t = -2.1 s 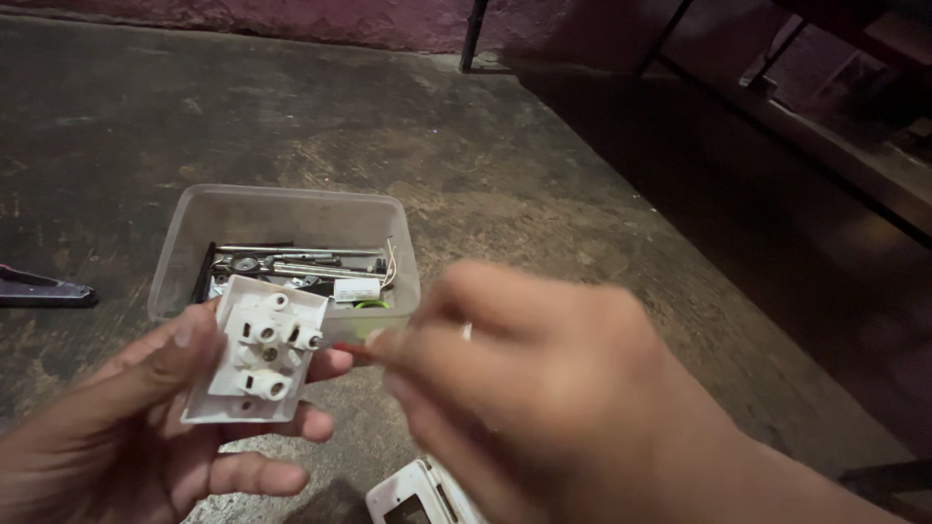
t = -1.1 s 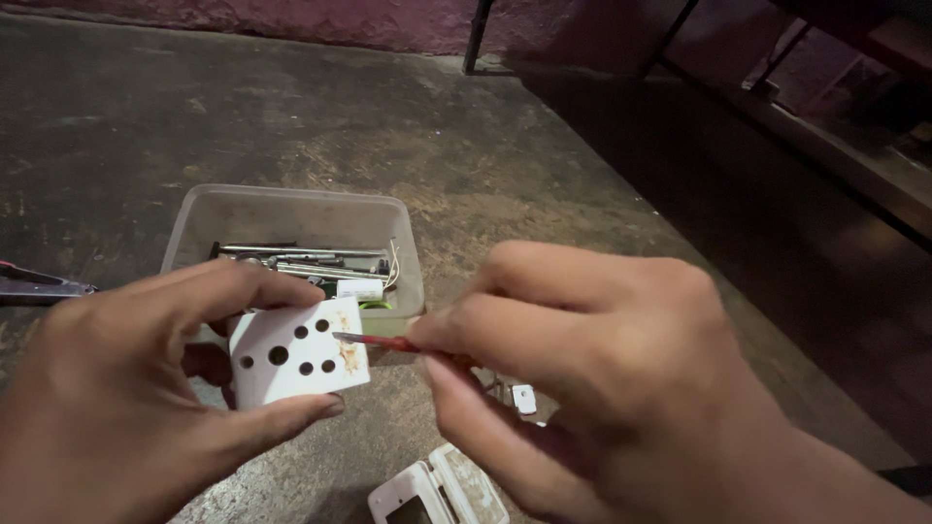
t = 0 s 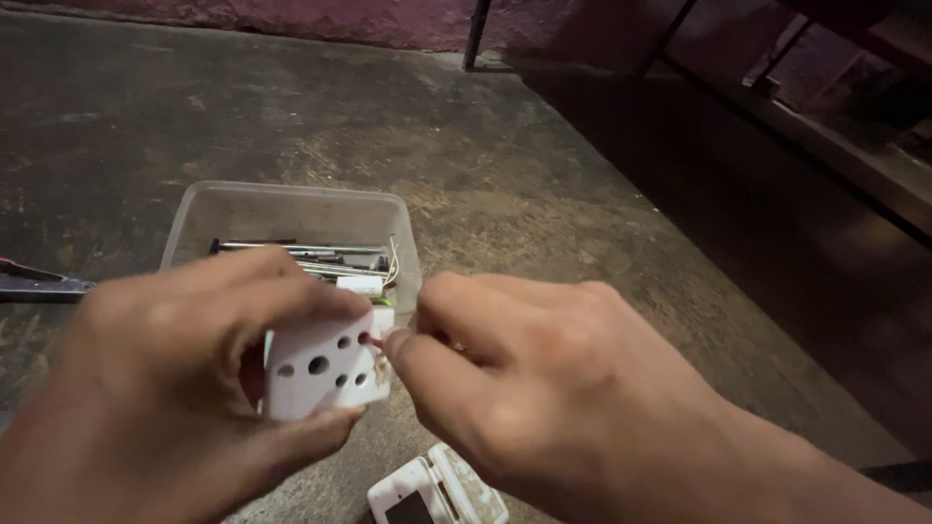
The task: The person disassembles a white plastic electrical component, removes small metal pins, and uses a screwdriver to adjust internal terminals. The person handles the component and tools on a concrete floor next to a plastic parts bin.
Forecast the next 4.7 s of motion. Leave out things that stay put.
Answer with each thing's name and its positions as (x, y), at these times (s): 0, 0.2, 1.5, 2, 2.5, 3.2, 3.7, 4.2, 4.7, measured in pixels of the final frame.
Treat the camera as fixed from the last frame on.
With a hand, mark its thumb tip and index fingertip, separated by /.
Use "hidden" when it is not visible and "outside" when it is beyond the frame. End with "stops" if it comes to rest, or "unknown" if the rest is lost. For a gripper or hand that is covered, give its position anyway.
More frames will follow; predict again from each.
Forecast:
white plastic electrical socket: (326, 364) (312, 369) (333, 336) (341, 329) (320, 359) (370, 325) (417, 342) (398, 334) (399, 337)
small red tester screwdriver: (430, 352) (438, 343) (433, 320) (439, 342) (391, 349) (442, 357) (487, 353) (470, 355) (485, 315)
left hand: (344, 415)/(350, 311) (339, 408)/(345, 302) (305, 296)/(336, 279) (298, 320)/(301, 279) (277, 333)/(305, 318) (376, 358)/(366, 268) (431, 367)/(427, 291) (389, 347)/(378, 279) (350, 316)/(356, 281)
right hand: (425, 376)/(421, 356) (415, 343)/(408, 347) (412, 338)/(397, 312) (409, 356)/(396, 323) (388, 381)/(373, 345) (440, 355)/(424, 360) (471, 366)/(450, 363) (466, 348)/(442, 338) (481, 351)/(464, 321)

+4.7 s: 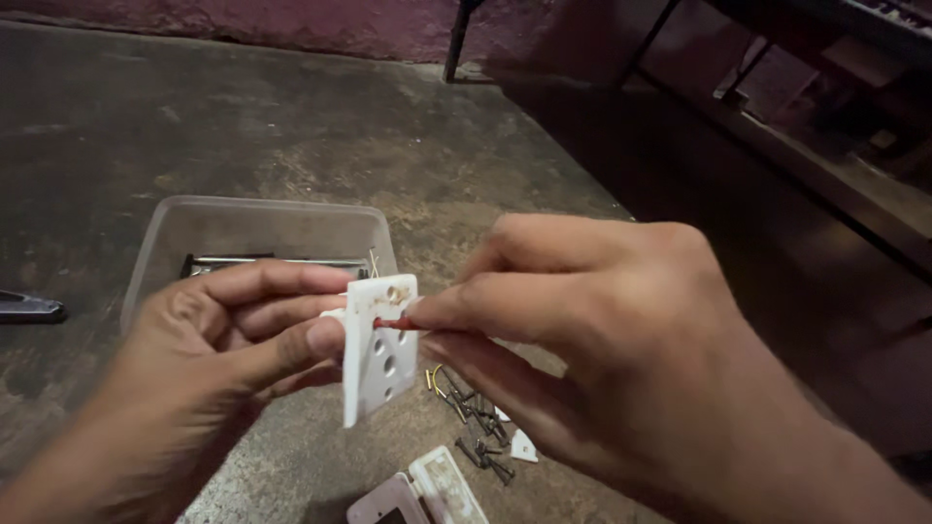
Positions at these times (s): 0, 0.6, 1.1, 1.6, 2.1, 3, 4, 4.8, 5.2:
white plastic electrical socket: (376, 348) (369, 321) (374, 326) (356, 348) (330, 387) (311, 325) (225, 489) (220, 427) (214, 441)
small red tester screwdriver: (459, 327) (524, 298) (476, 330) (449, 365) (445, 373) (417, 300) (369, 447) (380, 420) (365, 435)
left hand: (325, 328)/(332, 292) (327, 337)/(322, 306) (337, 344)/(328, 314) (329, 371)/(344, 346) (317, 389)/(327, 377) (273, 303)/(288, 251) (310, 375)/(329, 413) (256, 287)/(288, 319) (246, 276)/(295, 305)
right hand: (455, 363)/(438, 333) (498, 319)/(487, 295) (444, 353)/(434, 327) (409, 377)/(436, 373) (433, 383)/(416, 379) (405, 318)/(389, 298) (364, 465)/(349, 450) (351, 445)/(398, 465) (362, 440)/(399, 515)

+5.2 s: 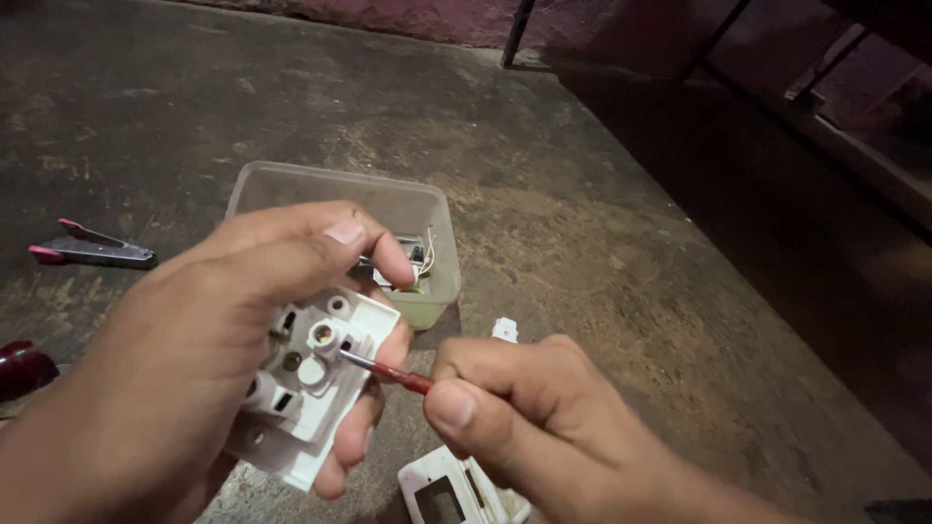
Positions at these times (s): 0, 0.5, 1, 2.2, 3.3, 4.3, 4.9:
white plastic electrical socket: (309, 384) (323, 325) (309, 332) (323, 379) (320, 343) (334, 303) (313, 377)
small red tester screwdriver: (449, 394) (476, 334) (477, 335) (465, 355) (457, 311) (475, 304) (508, 312)
left hand: (347, 234)/(381, 267) (285, 174)/(386, 210) (326, 202)/(417, 253) (356, 265)/(411, 329) (354, 224)/(405, 269) (298, 211)/(384, 281) (339, 407)/(321, 350)
right hand: (450, 397)/(474, 474) (477, 342)/(426, 321) (450, 353)/(504, 360) (448, 371)/(458, 381) (453, 328)/(481, 291) (462, 292)/(461, 275) (495, 309)/(516, 303)

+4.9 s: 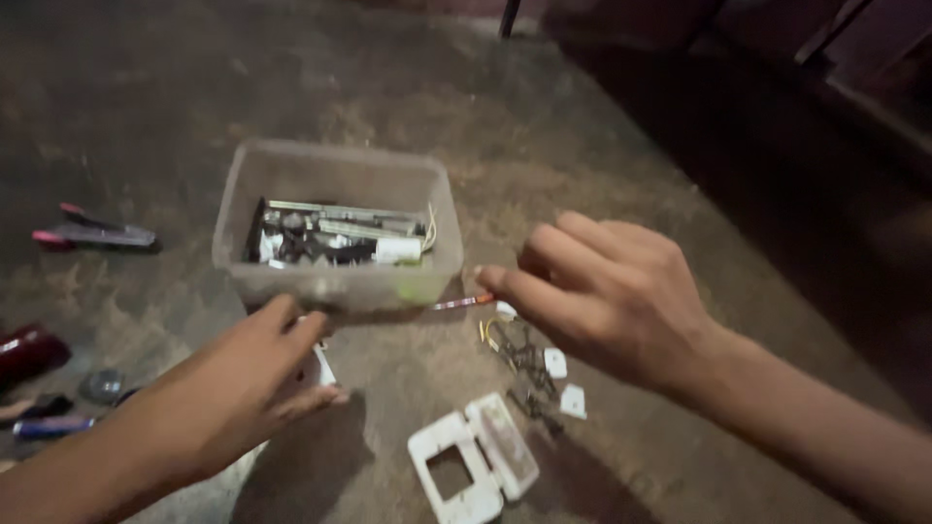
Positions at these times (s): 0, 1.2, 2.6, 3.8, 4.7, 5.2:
white plastic electrical socket: (309, 368) (288, 393) (291, 382) (320, 382) (316, 378) (307, 364)
small red tester screwdriver: (502, 295) (442, 362) (416, 384) (430, 382) (436, 377) (404, 350)
left hand: (336, 397)/(316, 340) (212, 341)/(322, 361) (209, 301)/(352, 330) (231, 307)/(372, 343) (286, 342)/(338, 338) (274, 261)/(376, 337)
right hand: (489, 294)/(510, 286) (413, 414)/(393, 368) (407, 422)/(412, 381) (435, 394)/(433, 369) (426, 398)/(420, 382) (388, 356)/(394, 341)

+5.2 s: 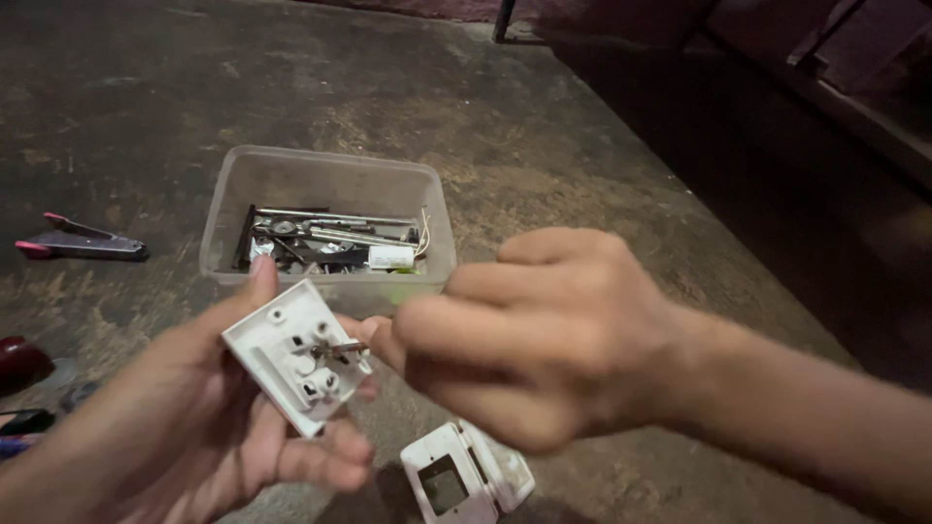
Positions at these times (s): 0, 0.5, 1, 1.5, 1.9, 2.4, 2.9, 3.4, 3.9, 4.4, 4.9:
white plastic electrical socket: (300, 358) (302, 354) (297, 363) (302, 359) (322, 376) (330, 412) (318, 358) (304, 330) (315, 328) (314, 327) (303, 311)
small red tester screwdriver: (393, 342) (407, 344) (407, 348) (412, 343) (419, 350) (412, 394) (413, 378) (454, 355) (421, 337) (411, 338) (404, 338)
left hand: (266, 256)/(369, 332) (259, 240)/(374, 346) (273, 227)/(365, 365) (275, 226)/(373, 351) (317, 248)/(379, 381) (352, 309)/(352, 445) (317, 250)/(350, 378) (278, 205)/(355, 353) (293, 203)/(381, 338) (301, 199)/(380, 340) (288, 167)/(339, 329)
right hand: (376, 347)/(383, 333) (381, 356)/(370, 363) (373, 364)/(372, 366) (379, 350)/(367, 356) (373, 372)/(369, 361) (424, 395)/(447, 379) (397, 383)/(387, 416) (434, 373)/(391, 371) (406, 370)/(371, 337) (373, 357)/(383, 350) (405, 380)/(380, 316)

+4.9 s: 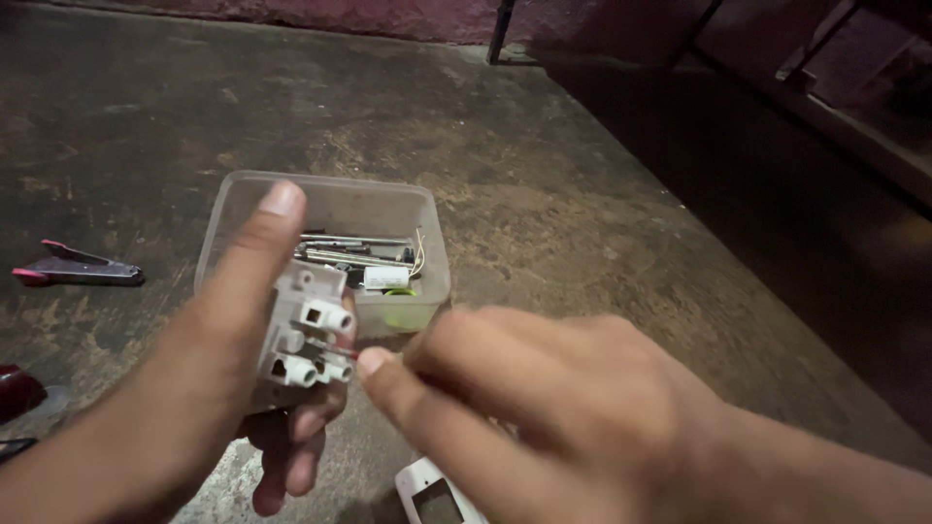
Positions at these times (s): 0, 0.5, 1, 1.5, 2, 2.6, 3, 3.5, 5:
white plastic electrical socket: (303, 336) (302, 321) (307, 324) (279, 333) (297, 327) (298, 325) (304, 338) (292, 329) (285, 341)
small red tester screwdriver: (400, 365) (405, 366) (409, 359) (420, 329) (407, 343) (430, 329) (429, 335) (430, 370) (404, 354)
left hand: (288, 197)/(338, 353) (269, 210)/(287, 323) (291, 220)/(307, 355) (261, 208)/(328, 351) (279, 202)/(351, 339) (290, 199)/(346, 346) (304, 215)/(346, 363) (289, 229)/(300, 317) (248, 232)/(346, 307)
right hand: (401, 407)/(377, 344) (402, 394)/(379, 383) (360, 382)/(327, 350) (421, 365)/(387, 327) (394, 378)/(359, 335) (415, 355)/(395, 327) (427, 346)/(399, 329) (444, 372)/(413, 356) (412, 394)/(360, 348)

